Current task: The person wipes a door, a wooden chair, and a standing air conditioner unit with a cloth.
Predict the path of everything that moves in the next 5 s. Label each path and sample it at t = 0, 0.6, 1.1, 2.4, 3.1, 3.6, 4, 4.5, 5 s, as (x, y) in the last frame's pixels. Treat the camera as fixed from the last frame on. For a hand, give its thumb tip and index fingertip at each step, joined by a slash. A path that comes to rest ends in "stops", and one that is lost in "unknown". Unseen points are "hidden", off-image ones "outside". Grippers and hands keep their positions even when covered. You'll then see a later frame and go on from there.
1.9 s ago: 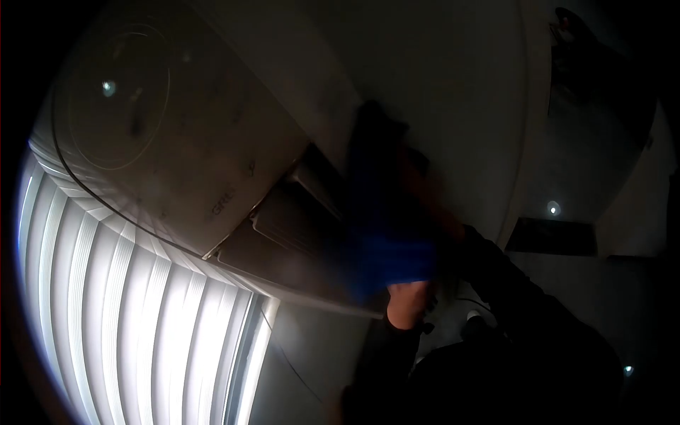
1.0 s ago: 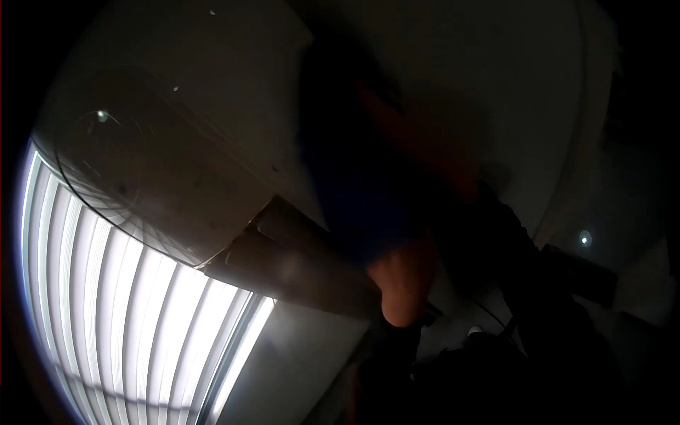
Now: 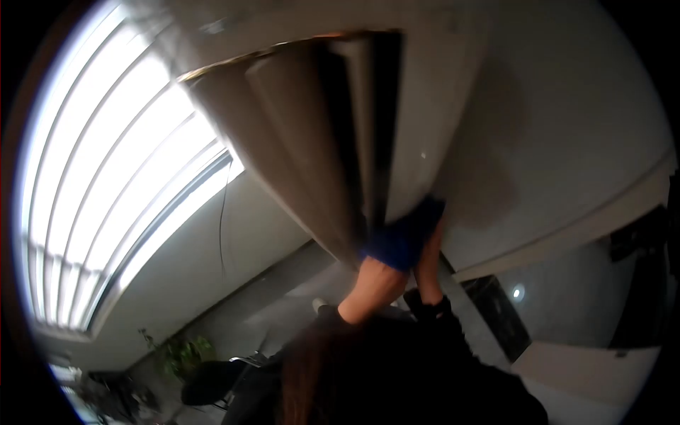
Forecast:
blue cloth: (404, 236) (302, 282) (224, 264) (279, 209) (249, 217) (252, 256) (284, 256) (277, 249) (230, 218)
left hand: (405, 260)/(409, 236) (282, 264)/(289, 277) (205, 278)/(208, 276) (287, 221)/(290, 202) (251, 221)/(249, 192) (255, 263)/(236, 240) (294, 249)/(291, 241) (298, 255)/(290, 233) (239, 223)/(239, 194)
right hand: (416, 220)/(433, 202) (306, 288)/(305, 275) (228, 245)/(229, 240) (279, 225)/(283, 216) (254, 236)/(252, 225) (264, 270)/(273, 262) (313, 266)/(315, 256) (312, 261)/(331, 241) (209, 241)/(201, 230)

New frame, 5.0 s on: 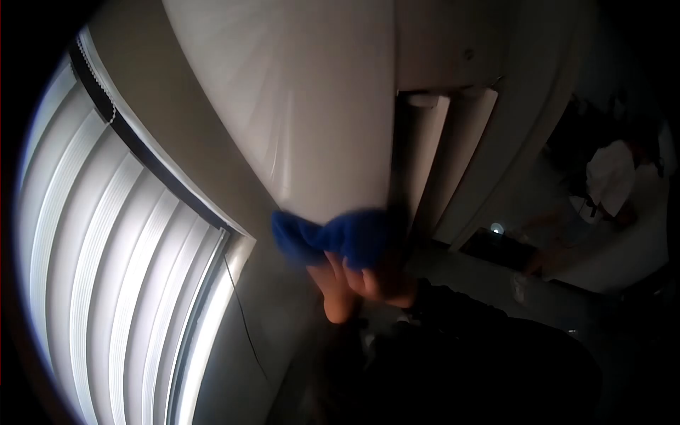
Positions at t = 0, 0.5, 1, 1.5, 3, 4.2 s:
blue cloth: (331, 236) (328, 257) (389, 233) (375, 103) (367, 72) (371, 164)
left hand: (330, 244)/(305, 225) (360, 268)/(351, 262) (397, 240)/(394, 237) (383, 124)/(374, 116) (388, 111)/(386, 96) (373, 170)/(375, 169)
right hand: (336, 260)/(335, 245) (326, 272)/(315, 264) (400, 220)/(390, 222) (384, 81)/(379, 71) (363, 62)/(364, 46) (369, 156)/(372, 154)

